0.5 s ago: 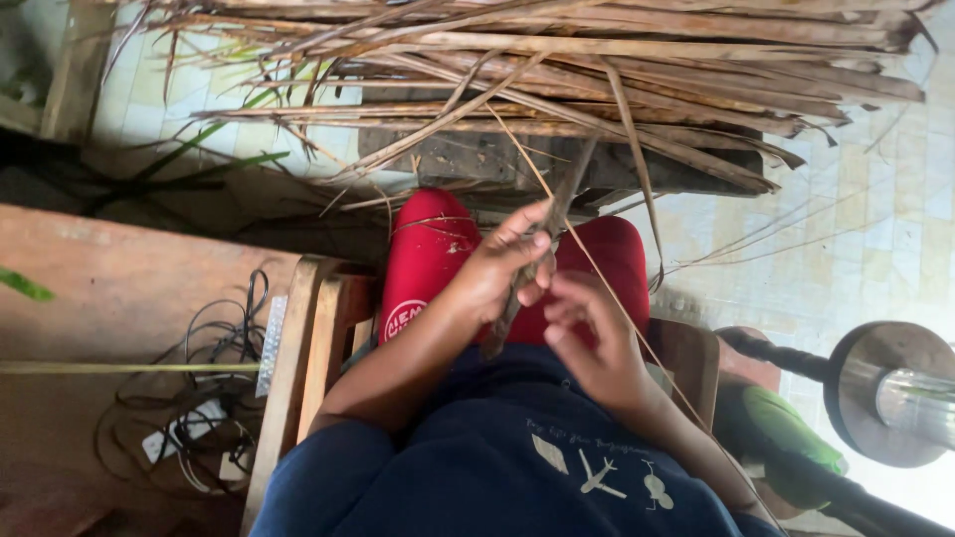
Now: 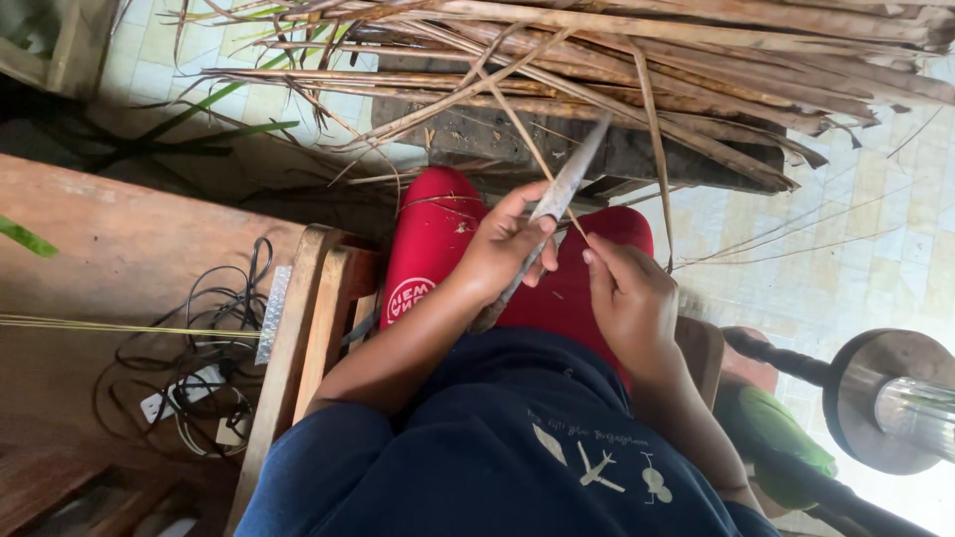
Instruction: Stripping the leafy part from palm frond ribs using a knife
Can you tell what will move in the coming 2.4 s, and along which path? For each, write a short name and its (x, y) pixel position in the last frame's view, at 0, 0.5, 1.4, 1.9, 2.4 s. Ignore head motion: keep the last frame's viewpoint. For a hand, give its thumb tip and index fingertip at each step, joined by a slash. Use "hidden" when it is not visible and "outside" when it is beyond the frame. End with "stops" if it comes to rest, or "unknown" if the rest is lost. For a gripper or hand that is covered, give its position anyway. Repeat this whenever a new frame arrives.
long-bladed knife: (546, 218) (582, 266) (532, 223) (531, 226) (540, 257)
thin dried palm frond rib: (576, 225) (590, 226) (579, 232) (576, 229) (558, 211)
left hand: (548, 223)/(554, 183) (573, 276)/(601, 231) (532, 229)/(550, 187) (533, 233)/(551, 188) (545, 263)/(570, 216)
right hand: (589, 250)/(593, 233) (608, 255)/(601, 256) (600, 261)/(597, 255) (599, 270)/(594, 264) (594, 269)/(585, 266)

